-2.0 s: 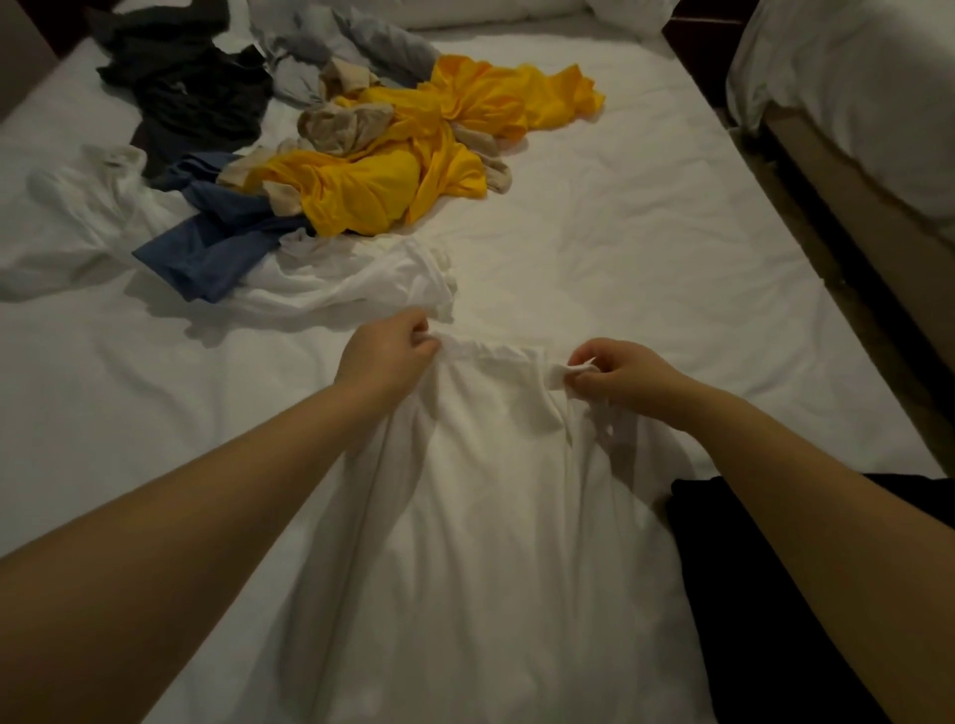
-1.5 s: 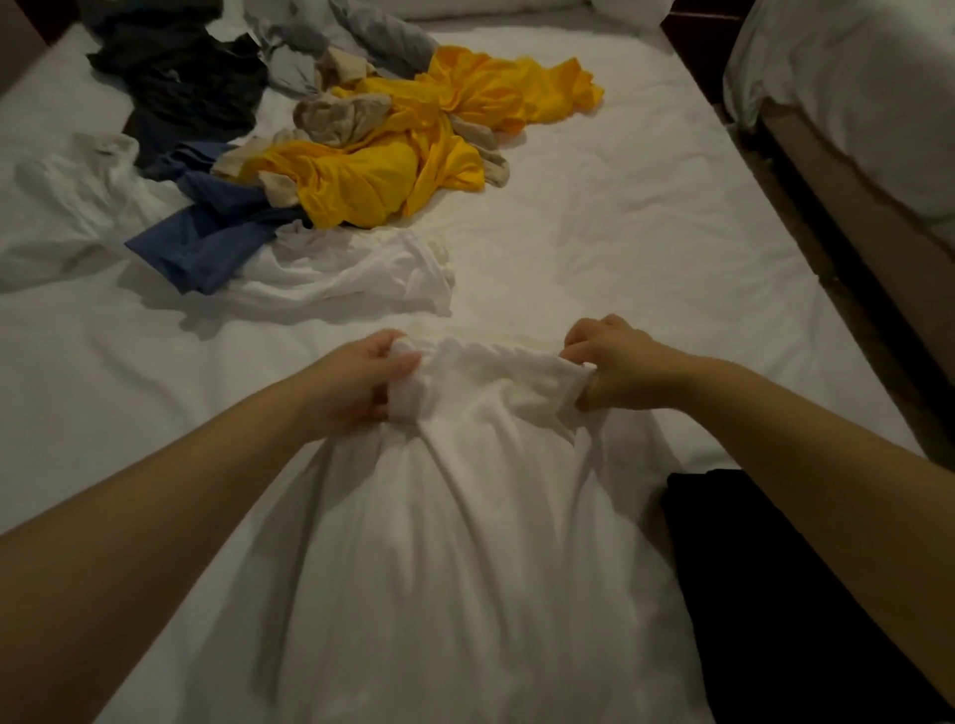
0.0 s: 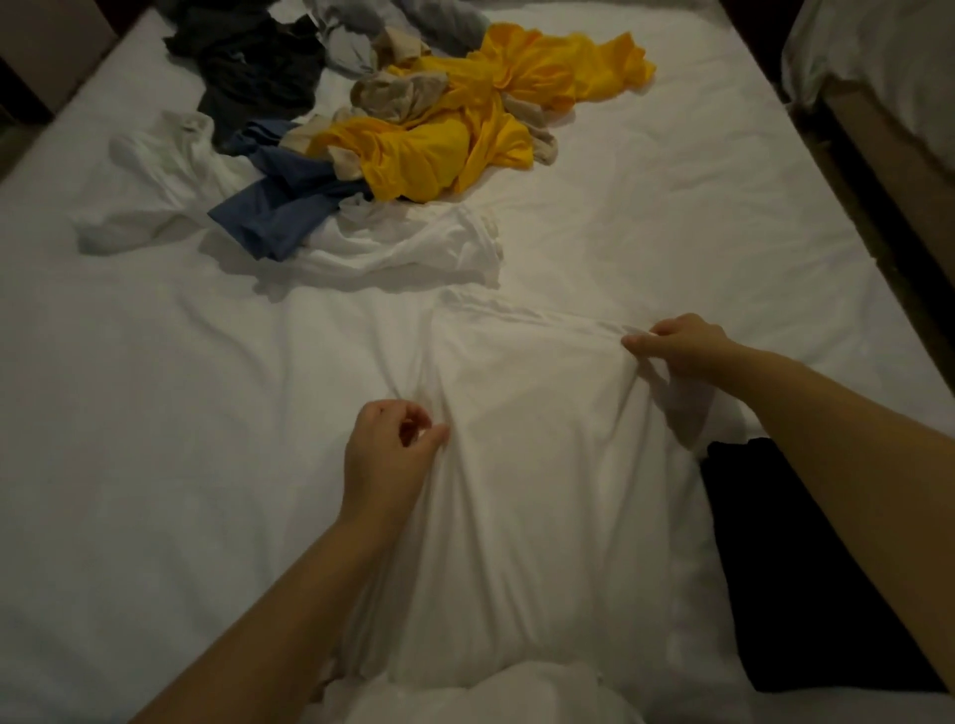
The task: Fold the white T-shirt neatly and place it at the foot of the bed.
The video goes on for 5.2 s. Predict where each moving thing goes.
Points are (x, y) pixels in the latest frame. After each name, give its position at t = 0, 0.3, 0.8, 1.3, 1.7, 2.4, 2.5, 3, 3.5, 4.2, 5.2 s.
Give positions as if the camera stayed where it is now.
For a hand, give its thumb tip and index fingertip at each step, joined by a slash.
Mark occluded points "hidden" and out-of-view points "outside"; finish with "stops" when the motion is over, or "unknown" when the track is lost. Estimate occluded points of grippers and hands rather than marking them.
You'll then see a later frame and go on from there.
white T-shirt: (522, 522) (514, 528) (514, 539) (504, 567) (500, 663) outside outside outside outside outside hidden
left hand: (440, 427)/(429, 424) (432, 427)/(423, 431) (435, 425)/(413, 442) (417, 473)/(387, 462) (398, 634)/(364, 627) outside outside outside outside outside unknown
right hand: (622, 337)/(645, 357) (619, 346)/(637, 353) (614, 341)/(636, 345) (625, 341)/(657, 330) (596, 529)/(667, 487) outside outside unknown

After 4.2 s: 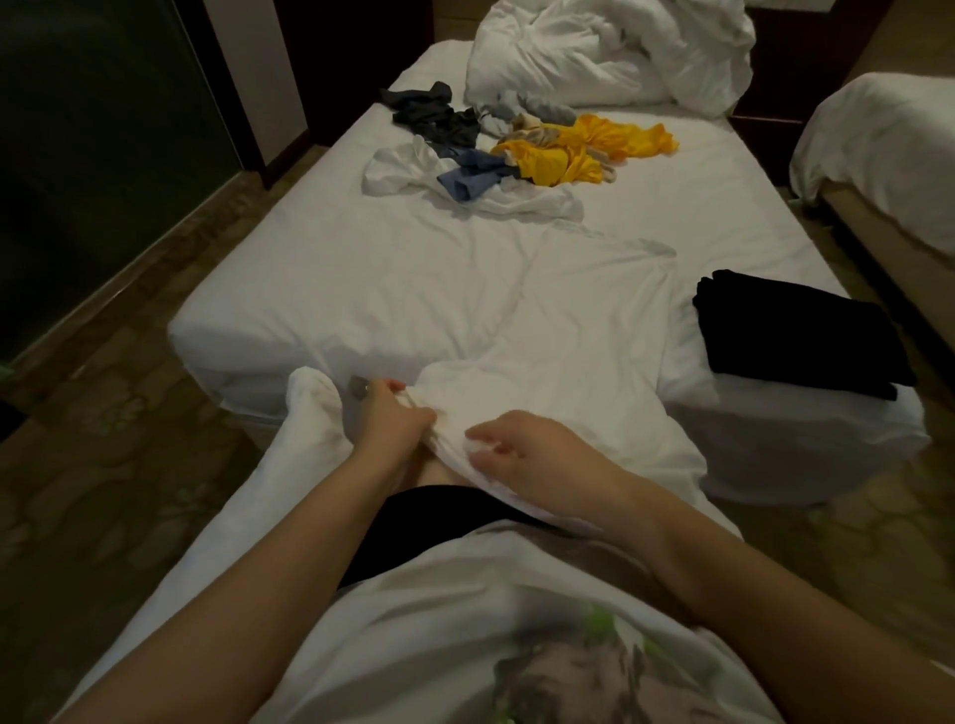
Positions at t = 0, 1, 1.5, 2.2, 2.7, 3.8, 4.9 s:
white T-shirt: (575, 381) (597, 392) (602, 368) (617, 315) (629, 254) (594, 315) (589, 321)
left hand: (430, 410)/(405, 384) (519, 510)/(538, 454) (518, 429)/(518, 439) (541, 329)/(533, 354) (600, 179)/(606, 196) (571, 240)/(568, 252) (557, 240)/(558, 239)
right hand: (466, 448)/(460, 419) (644, 561)/(615, 483) (665, 494)/(655, 488) (699, 372)/(693, 373) (706, 195)/(702, 195) (682, 246)/(675, 243) (670, 248)/(668, 257)

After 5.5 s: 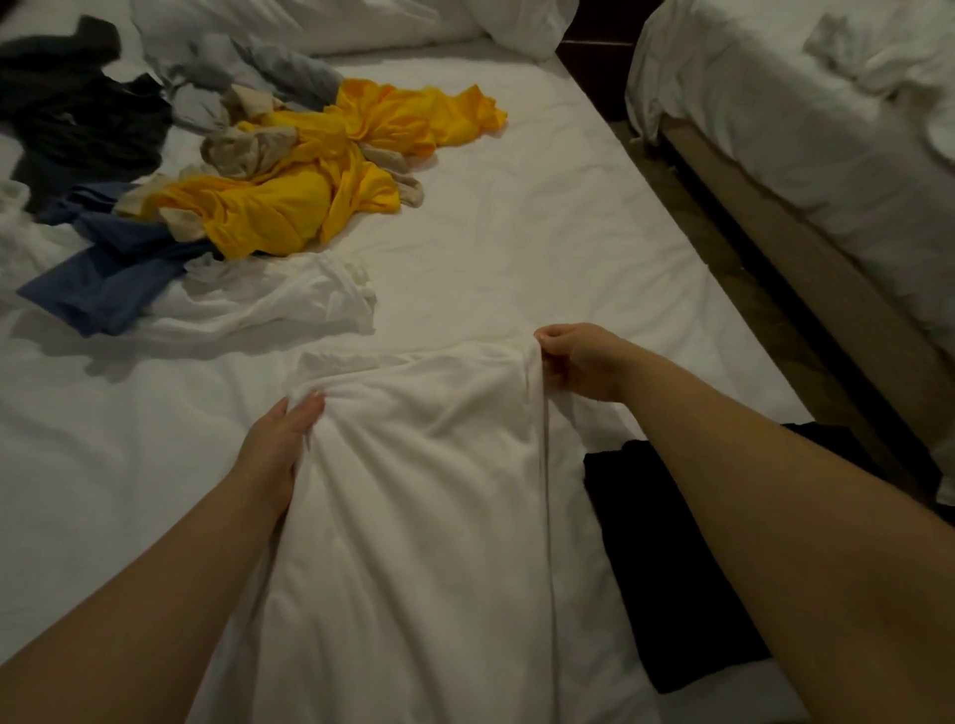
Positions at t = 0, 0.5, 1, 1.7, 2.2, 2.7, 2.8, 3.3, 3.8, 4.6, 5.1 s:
white T-shirt: (418, 530) (416, 539) (417, 570) (404, 610) outside outside outside outside (411, 585) (537, 637) (795, 528)
left hand: (323, 388)/(331, 383) (330, 388)/(339, 382) (319, 559)/(299, 526) outside outside outside outside (161, 669)/(182, 655) (276, 475)/(273, 492) (415, 605)/(392, 503) (773, 558)/(684, 437)
right hand: (533, 342)/(534, 348) (535, 323)/(535, 320) (519, 443)/(549, 416) outside/(593, 668) outside outside outside (596, 633)/(594, 645) (523, 477)/(534, 483) (670, 579)/(668, 486) (920, 508)/(908, 436)

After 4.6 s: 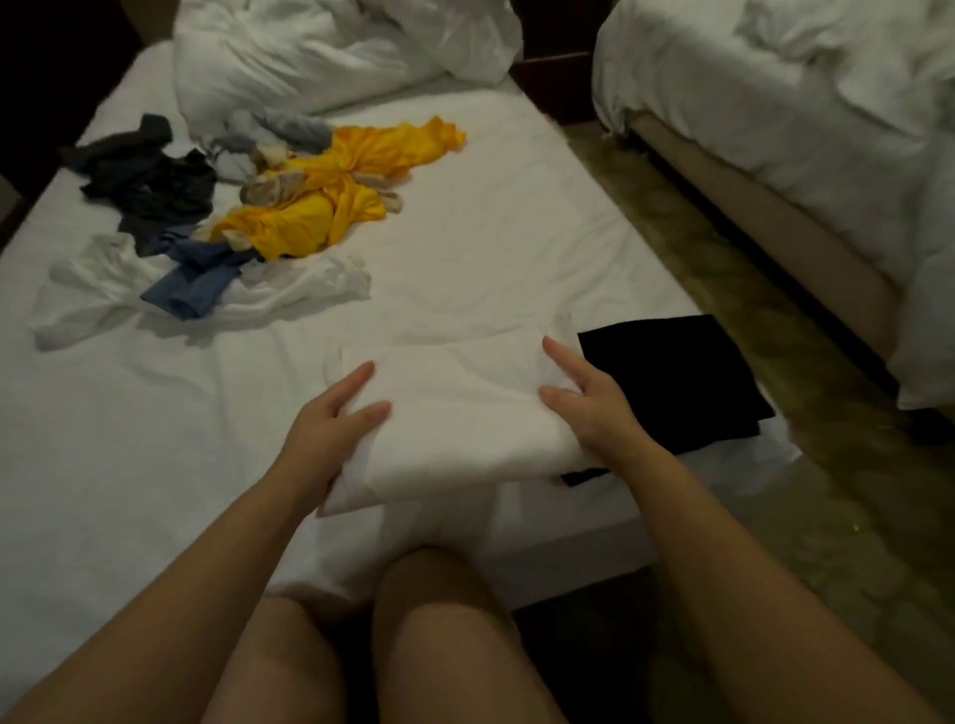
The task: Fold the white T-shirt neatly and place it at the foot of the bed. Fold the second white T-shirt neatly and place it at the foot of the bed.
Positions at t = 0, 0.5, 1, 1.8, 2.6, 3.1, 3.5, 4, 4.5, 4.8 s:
white T-shirt: (460, 418) (655, 363) (651, 366) (640, 388) stops
white T-shirt with neck label: (221, 299) (221, 299) (221, 299) (221, 299) (243, 299) (251, 352) (298, 510) (220, 598) (274, 590) (288, 569)
left hand: (386, 398)/(372, 356) (615, 376)/(568, 321) (625, 364)/(590, 306) (432, 350)/(403, 324) (261, 324)/(229, 294) (249, 330)/(256, 344) (294, 532)/(294, 509) (315, 680)/(327, 627) (194, 660)/(165, 614) (216, 559)/(86, 497)
right hand: (543, 388)/(543, 340) (729, 344)/(725, 302) (680, 331)/(681, 300) (483, 320)/(477, 308) (314, 284)/(325, 297) (310, 260)/(292, 284) (494, 385)/(468, 381) (226, 619)/(230, 587) (231, 573)/(243, 547) (182, 415)/(129, 458)

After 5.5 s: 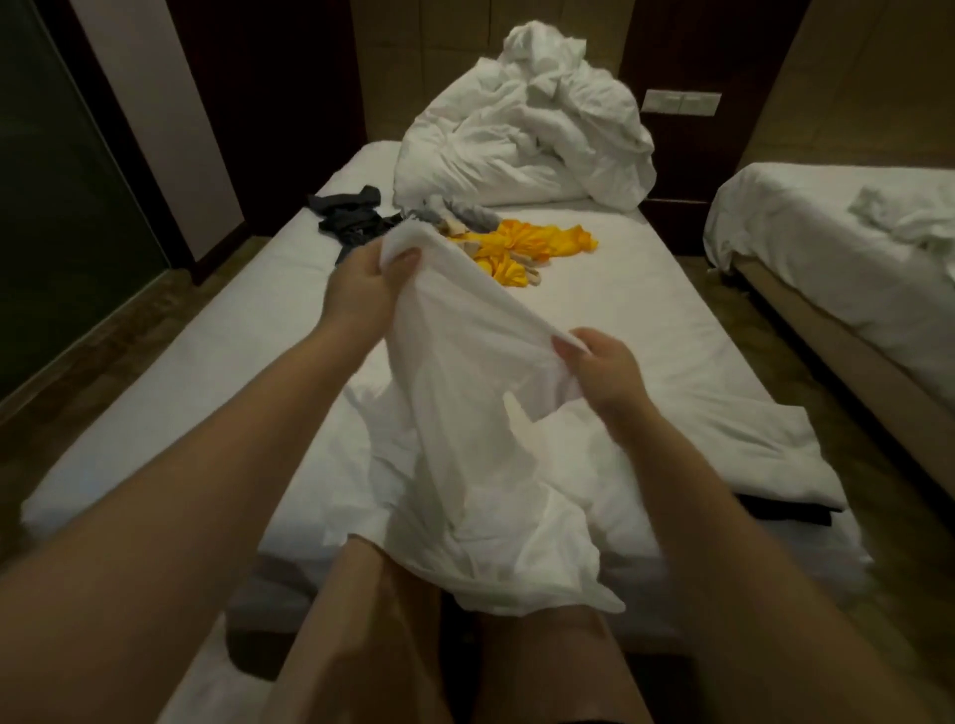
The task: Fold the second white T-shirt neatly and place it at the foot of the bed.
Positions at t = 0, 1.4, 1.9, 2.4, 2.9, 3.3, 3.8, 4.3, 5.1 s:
white T-shirt with neck label: (477, 440) (458, 461) (487, 446) (531, 405) (543, 351) (533, 362) (516, 372) (639, 437) (628, 426)
left hand: (417, 242)/(416, 233) (481, 290)/(471, 292) (511, 270)/(507, 265) (462, 264)/(457, 289) (394, 142)/(409, 168) outside/(314, 58) outside (537, 257)/(538, 260) (573, 337)/(578, 326)
right hand: (553, 339)/(550, 355) (460, 298)/(488, 305) (553, 251)/(556, 277) (613, 118)/(602, 128) outside outside outside outside/(662, 32) outside

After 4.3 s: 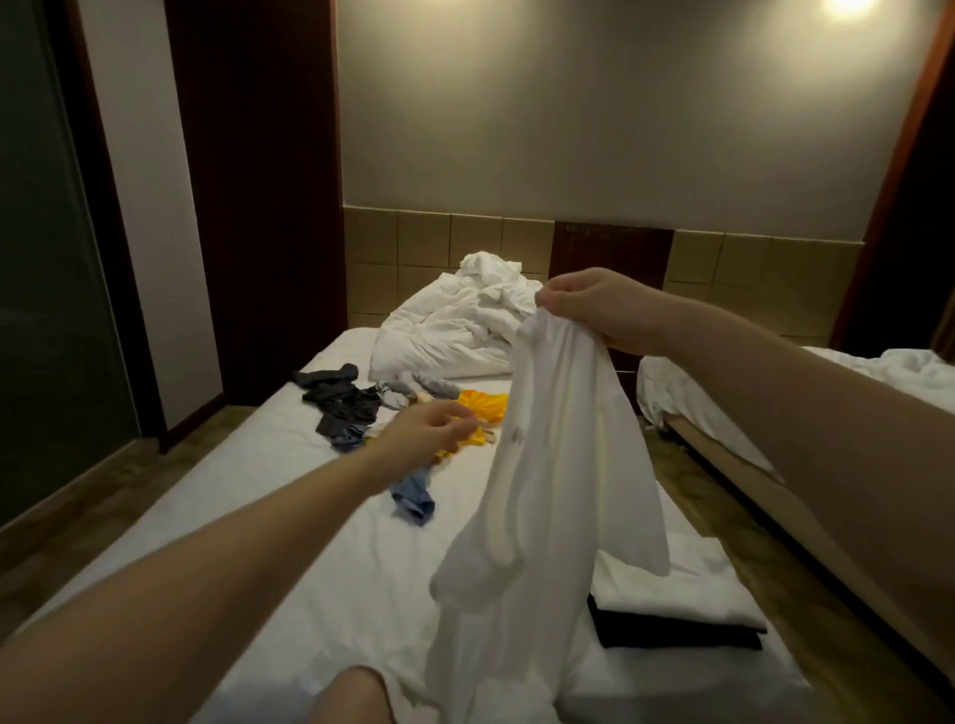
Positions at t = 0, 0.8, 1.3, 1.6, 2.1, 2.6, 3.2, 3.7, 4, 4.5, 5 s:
white T-shirt with neck label: (537, 522) (537, 523) (525, 544) (513, 514) (479, 504) (490, 387) (453, 328) (464, 382) (478, 405) (452, 413) (453, 442)
left hand: (478, 421)/(480, 423) (506, 472)/(509, 465) (461, 451)/(465, 458) (422, 368)/(419, 385) (398, 367)/(416, 376) (346, 199)/(349, 216) (309, 90)/(313, 105) (332, 137)/(334, 149) (336, 158)/(345, 176) (340, 188)/(353, 208) (358, 266)/(364, 282)
right hand: (534, 299)/(527, 318) (567, 296)/(555, 301) (604, 340)/(597, 343) (615, 310)/(608, 318) (604, 293)/(595, 300) (602, 160)/(596, 183) (602, 118)/(597, 135) (600, 167)/(605, 188) (590, 185)/(581, 195) (585, 220)/(582, 228) (569, 279)/(566, 292)

